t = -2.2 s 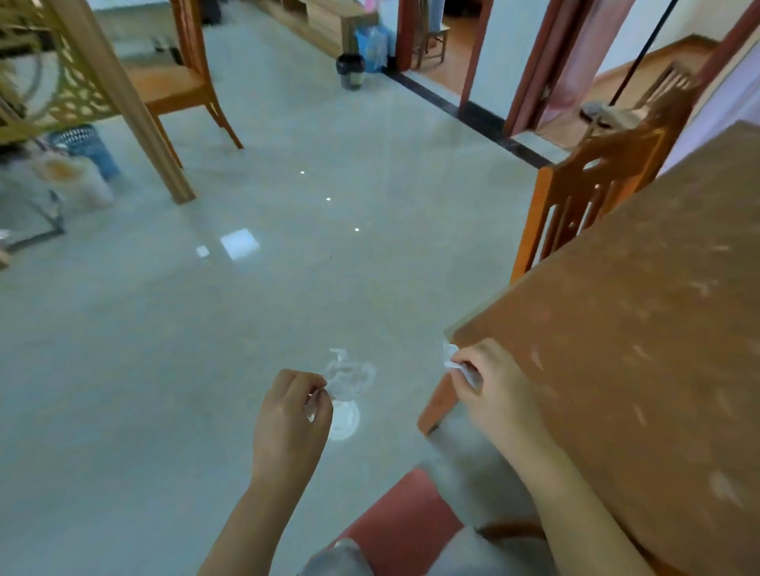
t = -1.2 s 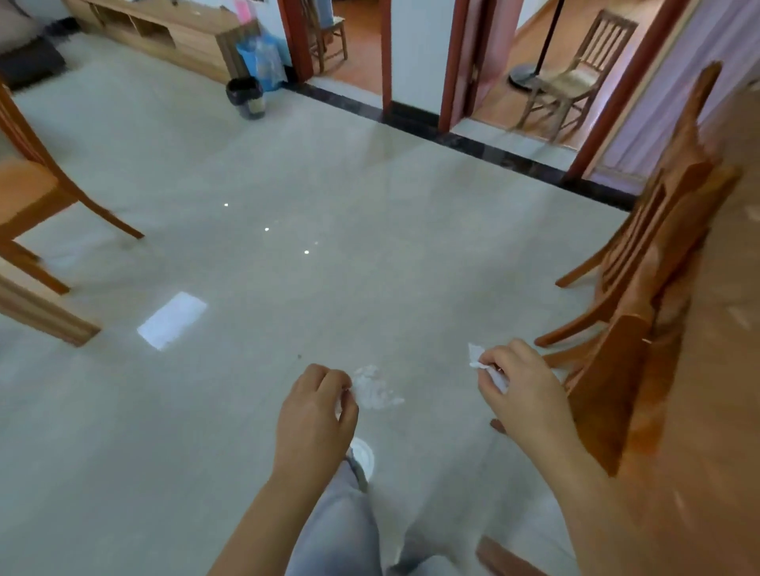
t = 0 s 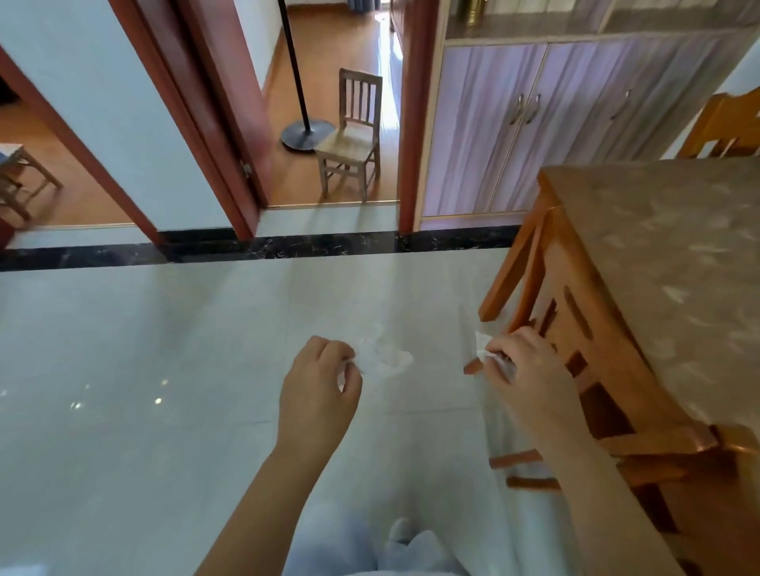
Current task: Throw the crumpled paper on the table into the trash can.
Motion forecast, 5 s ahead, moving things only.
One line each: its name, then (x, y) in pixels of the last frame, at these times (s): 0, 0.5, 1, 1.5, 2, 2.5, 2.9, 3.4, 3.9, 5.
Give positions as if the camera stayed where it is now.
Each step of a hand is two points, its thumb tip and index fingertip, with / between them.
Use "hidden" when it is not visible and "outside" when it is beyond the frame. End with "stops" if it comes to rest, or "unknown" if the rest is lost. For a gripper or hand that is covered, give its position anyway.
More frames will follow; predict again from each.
larger crumpled white tissue: (379, 357) (350, 167) (442, 95) (542, 57) (628, 42) outside outside outside outside hidden
small crumpled white tissue: (490, 352) (404, 153) (492, 93) (589, 71) (666, 55) outside outside outside hidden hidden
left hand: (346, 367)/(351, 361) (335, 171)/(335, 167) (432, 96)/(435, 92) (534, 50)/(532, 57) (619, 40)/(620, 38) outside outside outside outside outside
right hand: (488, 362)/(491, 356) (401, 159)/(403, 153) (491, 99)/(493, 93) (586, 74)/(587, 72) (659, 59)/(664, 53) outside outside outside outside outside

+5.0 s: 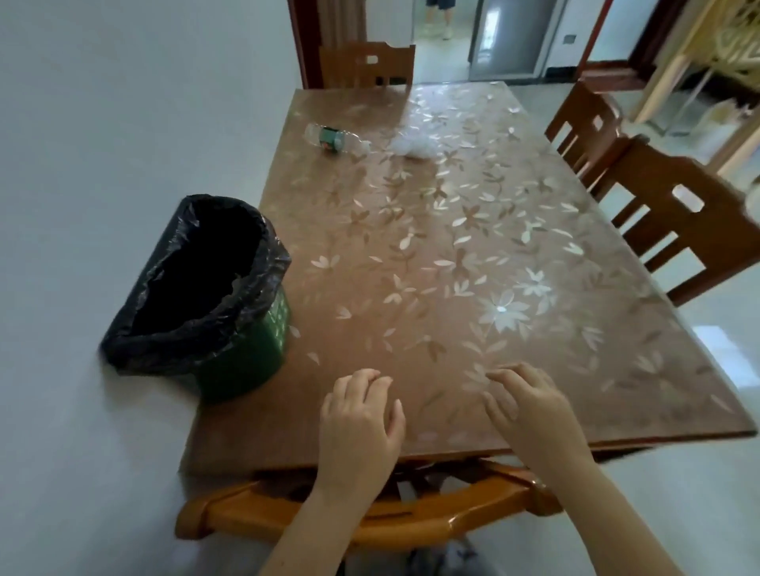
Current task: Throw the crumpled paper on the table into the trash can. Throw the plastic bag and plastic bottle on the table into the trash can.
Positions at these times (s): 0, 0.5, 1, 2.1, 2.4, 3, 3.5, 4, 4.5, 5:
left hand: (398, 410)/(392, 386) (647, 452)/(633, 435) outside outside outside (699, 90)/(682, 96) (625, 66)/(616, 66) (570, 49)/(559, 56) (525, 65)/(519, 68) (506, 71)/(501, 78)
right hand: (486, 400)/(487, 379) (751, 501)/outside outside outside outside (716, 100)/(711, 91) (635, 60)/(629, 57) (573, 50)/(567, 48) (518, 62)/(512, 64) (483, 55)/(475, 66)

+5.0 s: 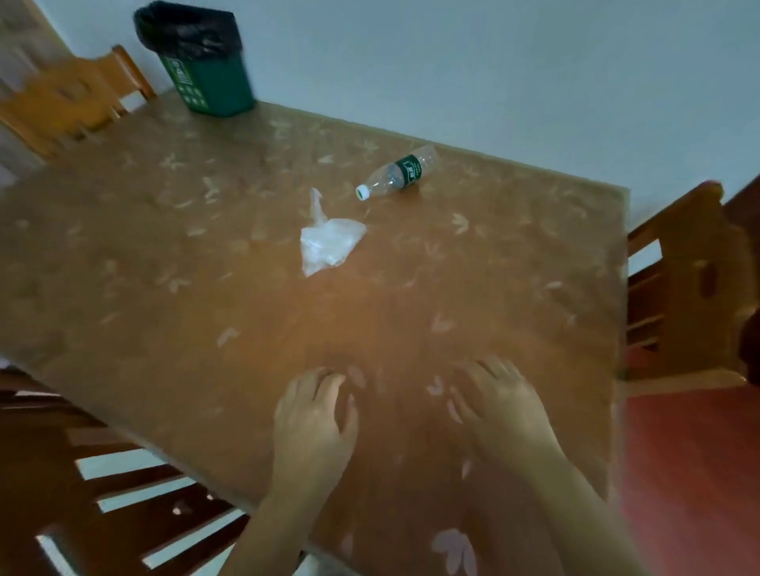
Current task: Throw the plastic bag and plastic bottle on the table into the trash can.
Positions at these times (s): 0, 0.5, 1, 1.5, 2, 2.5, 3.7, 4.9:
translucent white plastic bag: (328, 242) (328, 242) (328, 242) (334, 241) (332, 243) (325, 265) outside outside
clear plastic bottle with green label: (399, 173) (399, 173) (399, 173) (399, 170) (409, 193) (432, 254) (488, 540) outside
left hand: (346, 397)/(341, 382) (319, 277)/(305, 257) (315, 235)/(303, 223) (314, 235)/(308, 228) (311, 248)/(311, 241) (314, 262)/(317, 257) outside unknown
right hand: (455, 384)/(454, 376) (426, 268)/(425, 256) (371, 192)/(370, 176) (377, 191)/(370, 172) (376, 212)/(376, 195) (388, 262)/(388, 239) outside/(417, 560) outside

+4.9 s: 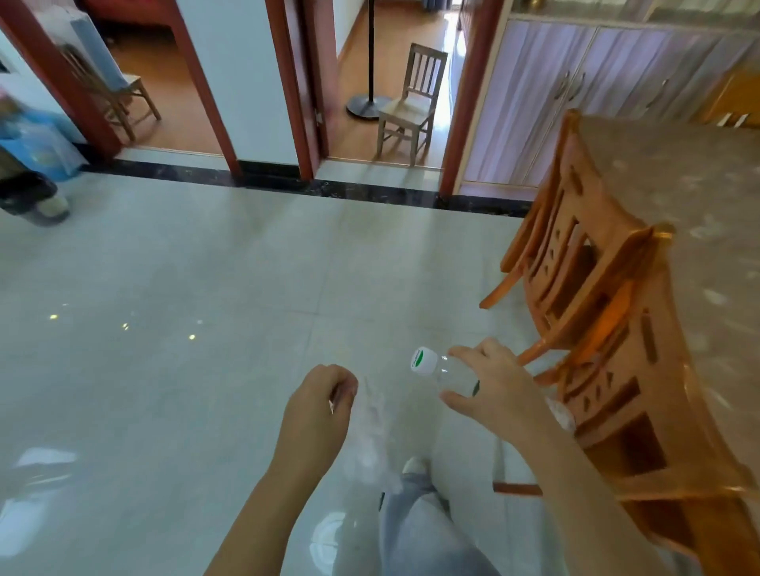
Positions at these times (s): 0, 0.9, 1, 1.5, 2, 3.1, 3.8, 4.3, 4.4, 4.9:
translucent white plastic bag: (370, 437) (401, 154) (398, 124) (444, 82) (519, 31) (681, 21) outside outside outside outside
clear plastic bottle with green label: (494, 390) (467, 144) (460, 118) (493, 81) (562, 59) (705, 37) outside outside outside outside
left hand: (343, 388)/(356, 395) (384, 141)/(390, 139) (384, 122)/(390, 117) (434, 71)/(439, 68) (513, 33)/(516, 31) (688, 10)/(687, 13) outside outside outside outside
right hand: (437, 388)/(446, 344) (434, 140)/(441, 124) (430, 116)/(437, 100) (470, 74)/(479, 64) (540, 51)/(552, 45) (694, 25)/(718, 23) outside outside outside outside

